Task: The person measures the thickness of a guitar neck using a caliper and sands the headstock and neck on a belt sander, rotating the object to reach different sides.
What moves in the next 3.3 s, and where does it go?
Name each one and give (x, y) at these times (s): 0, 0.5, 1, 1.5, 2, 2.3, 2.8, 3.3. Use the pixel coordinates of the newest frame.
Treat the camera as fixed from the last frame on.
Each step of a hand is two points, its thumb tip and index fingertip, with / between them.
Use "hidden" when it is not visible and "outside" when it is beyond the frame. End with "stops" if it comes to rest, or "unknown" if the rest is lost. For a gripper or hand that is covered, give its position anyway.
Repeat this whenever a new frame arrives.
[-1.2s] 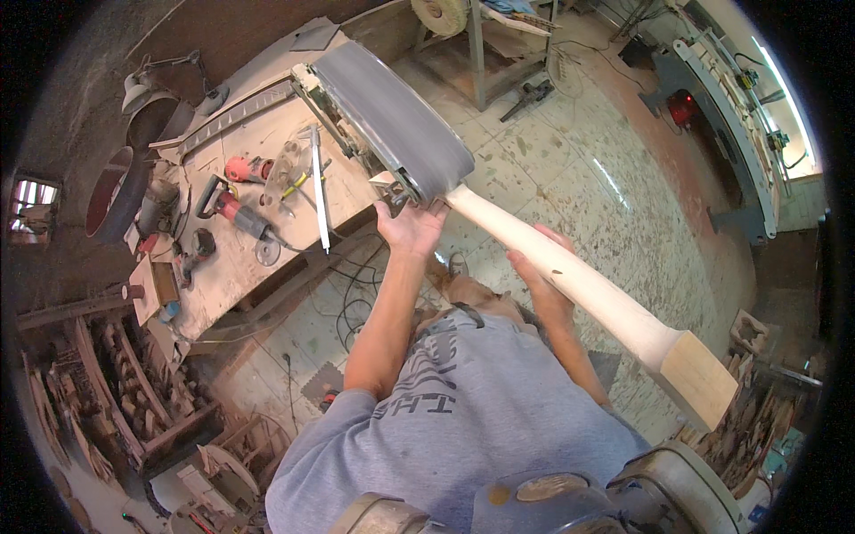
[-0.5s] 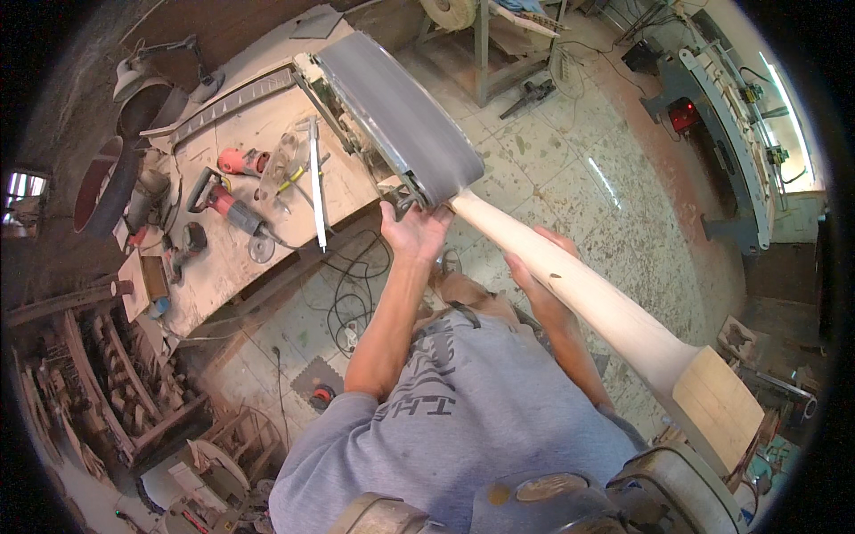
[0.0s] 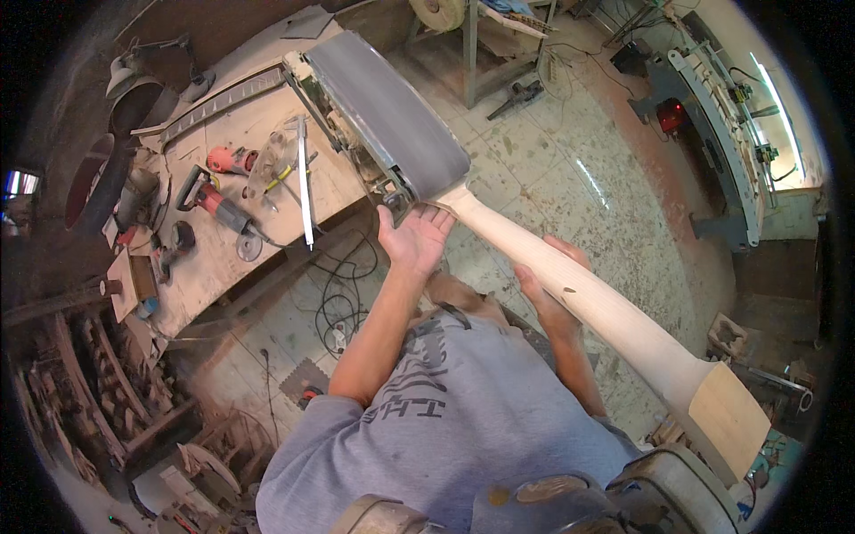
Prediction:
pale wooden guitar neck: (585, 290) (573, 280) (575, 279) (567, 279) (573, 276) (571, 304) (566, 282) (568, 270)
right hand: (513, 267)/(546, 236) (494, 254)/(524, 225) (495, 253)/(525, 224) (486, 252)/(516, 222) (487, 248)/(519, 218) (514, 290)/(543, 263) (494, 258)/(523, 230) (491, 252)/(516, 223)

